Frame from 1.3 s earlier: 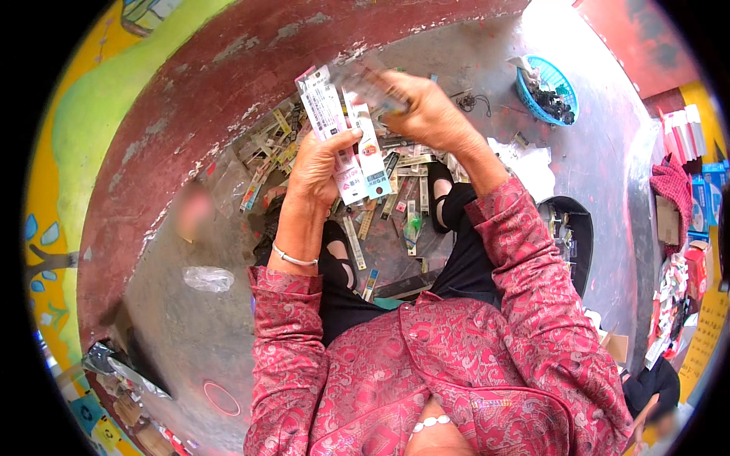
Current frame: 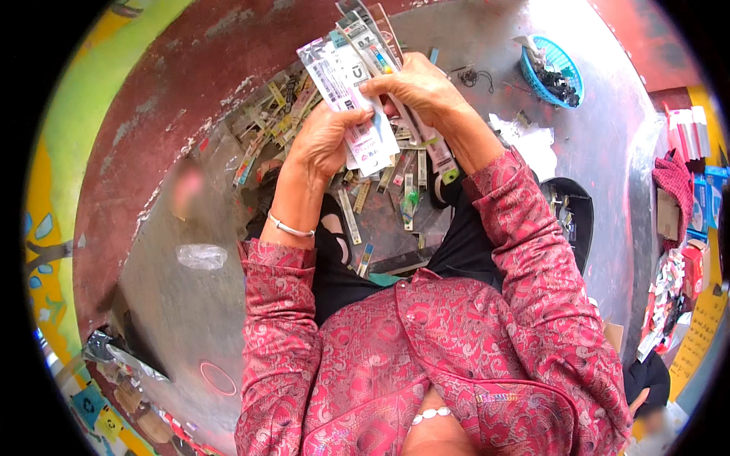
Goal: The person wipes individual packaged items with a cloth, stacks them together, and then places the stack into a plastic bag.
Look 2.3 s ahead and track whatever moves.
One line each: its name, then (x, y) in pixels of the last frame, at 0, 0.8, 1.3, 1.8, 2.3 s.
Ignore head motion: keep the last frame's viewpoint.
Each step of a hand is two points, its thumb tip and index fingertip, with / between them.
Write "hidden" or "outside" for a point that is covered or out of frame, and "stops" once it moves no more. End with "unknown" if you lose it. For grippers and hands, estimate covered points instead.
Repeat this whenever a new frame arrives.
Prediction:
stack of white pen refill packets: (348, 105) (294, 91) (309, 93) (311, 93) (346, 104)
bundle of narrow pen refill packets: (390, 74) (339, 108) (341, 119) (346, 103) (482, 46)
left hand: (371, 110)/(379, 91) (307, 79)/(327, 74) (301, 79)/(337, 75) (296, 73)/(333, 74) (312, 82)/(369, 87)
right hand: (367, 88)/(374, 89) (357, 123)/(349, 114) (360, 131)/(335, 113) (354, 126)/(344, 115) (472, 15)/(466, 14)

